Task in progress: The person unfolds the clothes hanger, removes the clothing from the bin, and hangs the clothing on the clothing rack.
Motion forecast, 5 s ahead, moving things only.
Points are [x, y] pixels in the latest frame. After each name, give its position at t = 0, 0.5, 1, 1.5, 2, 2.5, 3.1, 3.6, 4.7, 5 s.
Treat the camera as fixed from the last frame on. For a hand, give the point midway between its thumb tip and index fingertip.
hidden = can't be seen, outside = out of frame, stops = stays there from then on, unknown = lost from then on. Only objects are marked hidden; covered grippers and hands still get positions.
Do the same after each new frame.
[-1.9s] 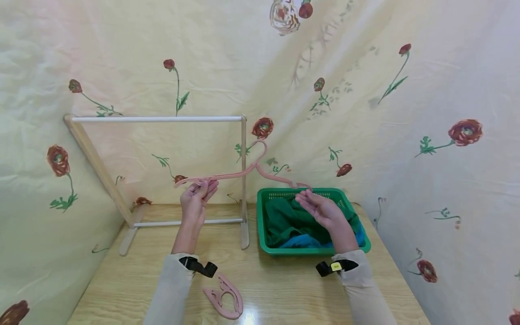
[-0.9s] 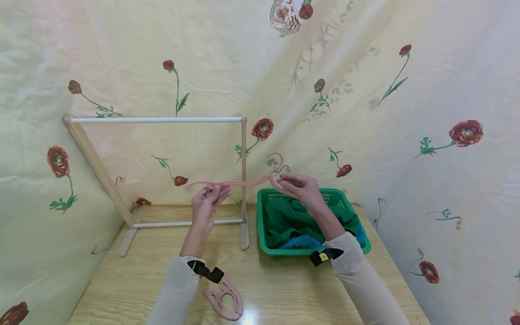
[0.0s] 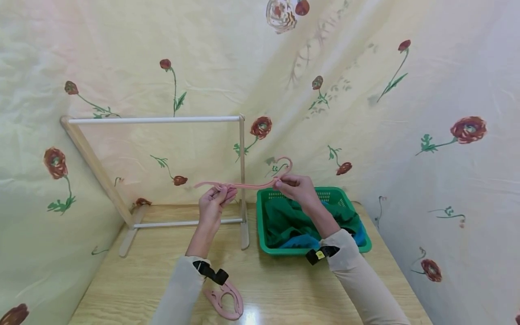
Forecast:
pink folding clothes hanger: [273, 181] [276, 184] [282, 182] [292, 180] [308, 181] [323, 187] [328, 190] [329, 191] stops
green T-shirt: [290, 219] [290, 219] [290, 219] [290, 219] [290, 219] [290, 219] [290, 219] [309, 217] [304, 213] [289, 206]
left hand: [235, 187] [237, 187] [243, 187] [250, 187] [267, 196] [289, 210] [300, 225] [307, 231] [291, 188] [274, 177]
right hand: [284, 181] [286, 183] [293, 181] [304, 178] [320, 179] [333, 185] [338, 189] [338, 190] [344, 187] [345, 187]

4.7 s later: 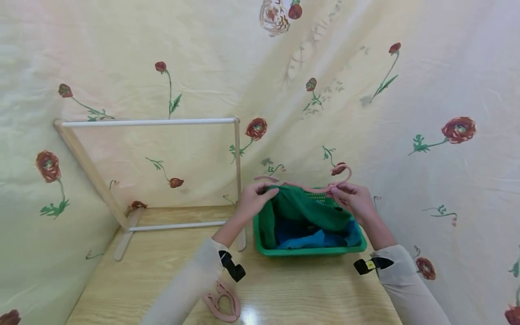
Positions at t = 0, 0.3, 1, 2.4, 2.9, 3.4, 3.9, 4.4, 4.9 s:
pink folding clothes hanger: [327, 190] [327, 189] [331, 191] [329, 197] [323, 195] [319, 191] [315, 190] [311, 188] [308, 187]
green T-shirt: [297, 209] [283, 202] [268, 215] [267, 218] [265, 219] [266, 219] [267, 221] [270, 221] [271, 221]
left hand: [287, 188] [270, 177] [239, 195] [238, 199] [241, 201] [248, 204] [252, 205] [257, 203] [258, 202]
right hand: [338, 186] [339, 187] [340, 190] [336, 197] [328, 195] [326, 190] [321, 190] [320, 186] [317, 185]

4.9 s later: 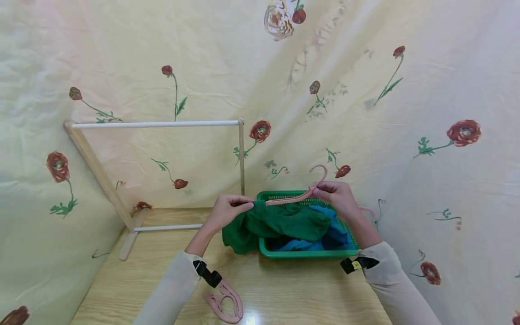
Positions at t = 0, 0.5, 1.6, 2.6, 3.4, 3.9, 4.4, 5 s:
pink folding clothes hanger: [311, 190] [308, 189] [302, 191] [296, 193] [304, 194] [302, 194] [294, 194] [291, 194]
left hand: [262, 203] [263, 202] [267, 200] [272, 198] [266, 195] [275, 198] [279, 198] [282, 196]
right hand: [320, 187] [318, 186] [311, 190] [304, 192] [312, 194] [310, 195] [301, 195] [298, 195]

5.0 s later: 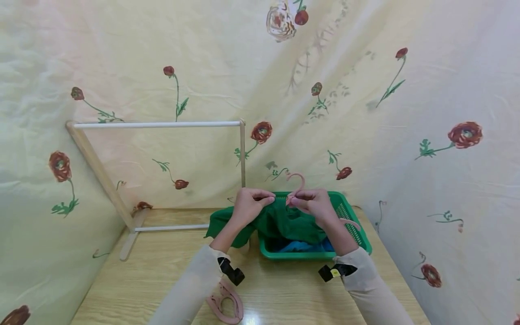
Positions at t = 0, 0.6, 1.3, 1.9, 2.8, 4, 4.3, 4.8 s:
pink folding clothes hanger: [292, 196] [289, 196] [285, 196] [284, 194] [277, 182] [273, 186] stops
right hand: [299, 197] [296, 197] [293, 197] [293, 193] [304, 189] [289, 212] [287, 221] [293, 229]

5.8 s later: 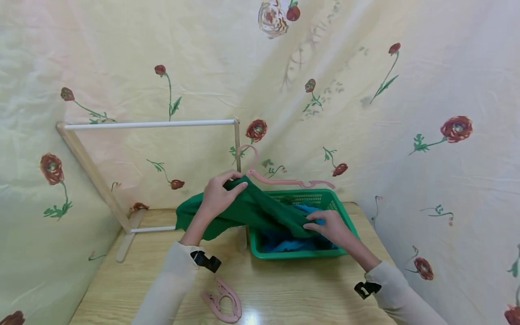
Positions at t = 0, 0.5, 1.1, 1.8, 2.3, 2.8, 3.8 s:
pink folding clothes hanger: [251, 172] [243, 177] [239, 180] [243, 182] [246, 184] [251, 184] [250, 180]
left hand: [254, 181] [247, 185] [243, 187] [247, 190] [249, 192] [254, 192] [254, 190]
right hand: [313, 225] [321, 215] [331, 205] [325, 191] [312, 190] [300, 188] [302, 185]

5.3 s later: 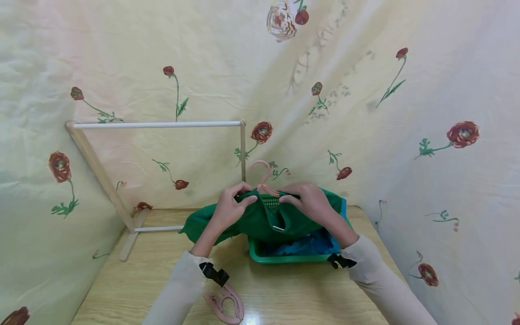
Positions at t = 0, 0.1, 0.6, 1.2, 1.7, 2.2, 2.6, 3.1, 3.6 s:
pink folding clothes hanger: [262, 188] [261, 187] [261, 187] [269, 178] [274, 174] [274, 173] [270, 170] [276, 161] [270, 158]
green T-shirt: [263, 223] [263, 222] [263, 222] [266, 222] [269, 218] [269, 218] [270, 215] [275, 208] [276, 205]
left hand: [265, 195] [264, 195] [264, 195] [257, 191] [249, 191] [246, 190] [243, 189] [247, 180] [244, 179]
right hand: [286, 195] [288, 195] [293, 196] [301, 189] [306, 186] [314, 189] [328, 187] [344, 177] [351, 166]

